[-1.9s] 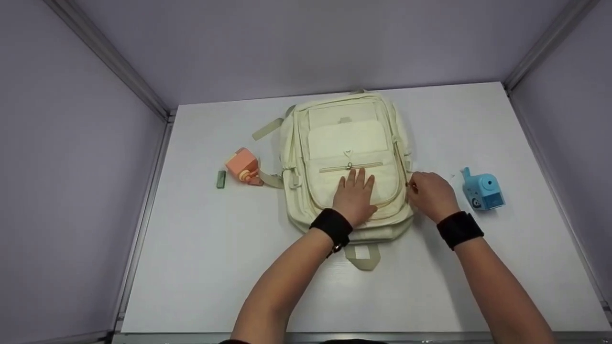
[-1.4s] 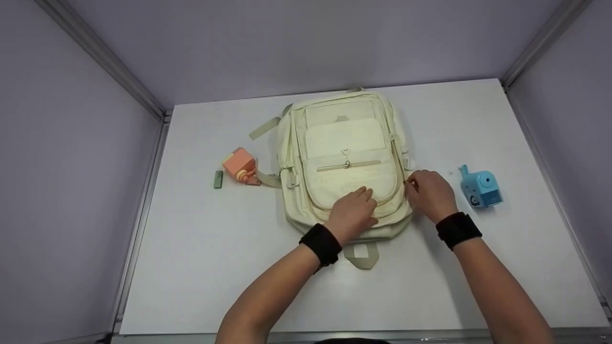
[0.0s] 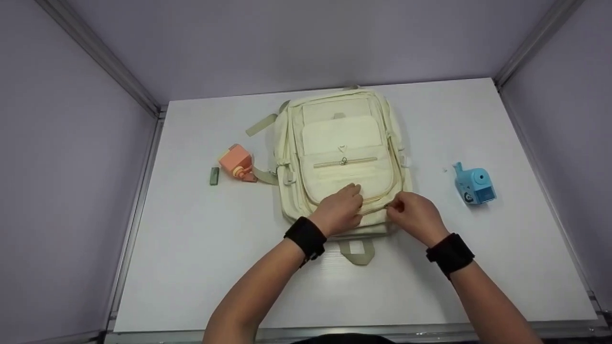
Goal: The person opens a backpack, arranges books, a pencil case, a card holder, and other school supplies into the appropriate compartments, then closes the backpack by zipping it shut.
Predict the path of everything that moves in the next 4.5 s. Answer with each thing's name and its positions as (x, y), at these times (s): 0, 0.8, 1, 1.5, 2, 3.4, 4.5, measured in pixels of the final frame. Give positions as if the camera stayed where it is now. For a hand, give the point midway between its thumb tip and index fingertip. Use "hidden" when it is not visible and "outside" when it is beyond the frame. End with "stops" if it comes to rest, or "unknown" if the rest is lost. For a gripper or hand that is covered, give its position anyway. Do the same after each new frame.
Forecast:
left hand: (356, 210) (330, 211) (331, 210) (332, 211) (332, 210) (325, 219) (306, 211)
right hand: (392, 209) (391, 213) (384, 214) (363, 217) (341, 217) (342, 212) (327, 212)

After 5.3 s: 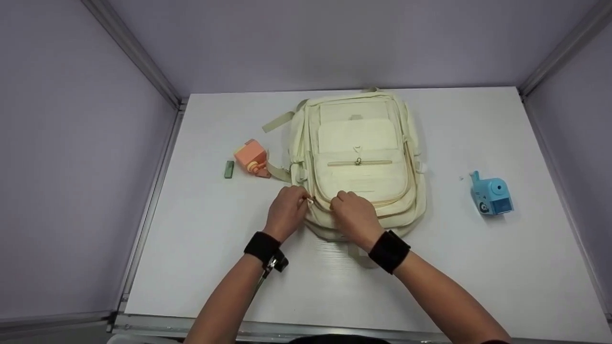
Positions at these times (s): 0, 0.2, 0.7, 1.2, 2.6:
left hand: (308, 198) (305, 190) (304, 172) (304, 157) (321, 183)
right hand: (336, 208) (334, 207) (335, 207) (337, 208) (382, 211)

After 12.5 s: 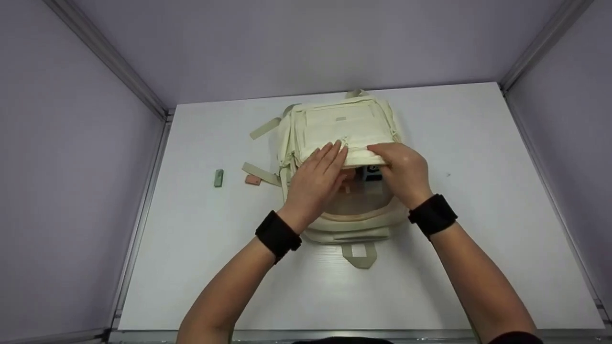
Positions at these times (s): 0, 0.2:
right hand: (371, 150) (375, 162)

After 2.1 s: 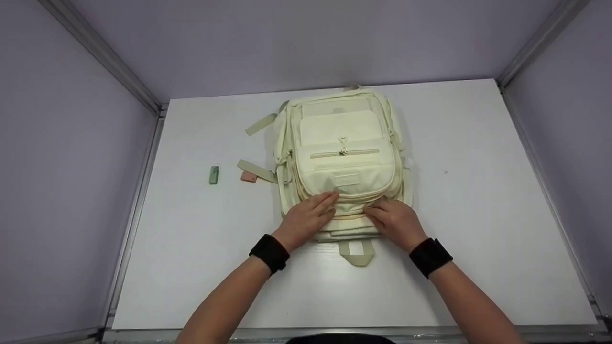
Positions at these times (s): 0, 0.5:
right hand: (366, 211) (347, 195)

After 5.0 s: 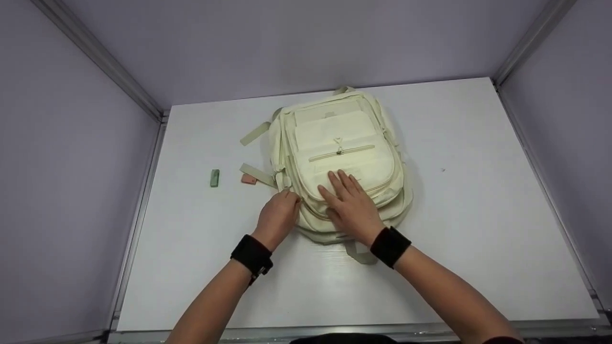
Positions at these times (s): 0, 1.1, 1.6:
left hand: (299, 200) (314, 215) (308, 209)
right hand: (325, 196) (314, 188) (339, 212)

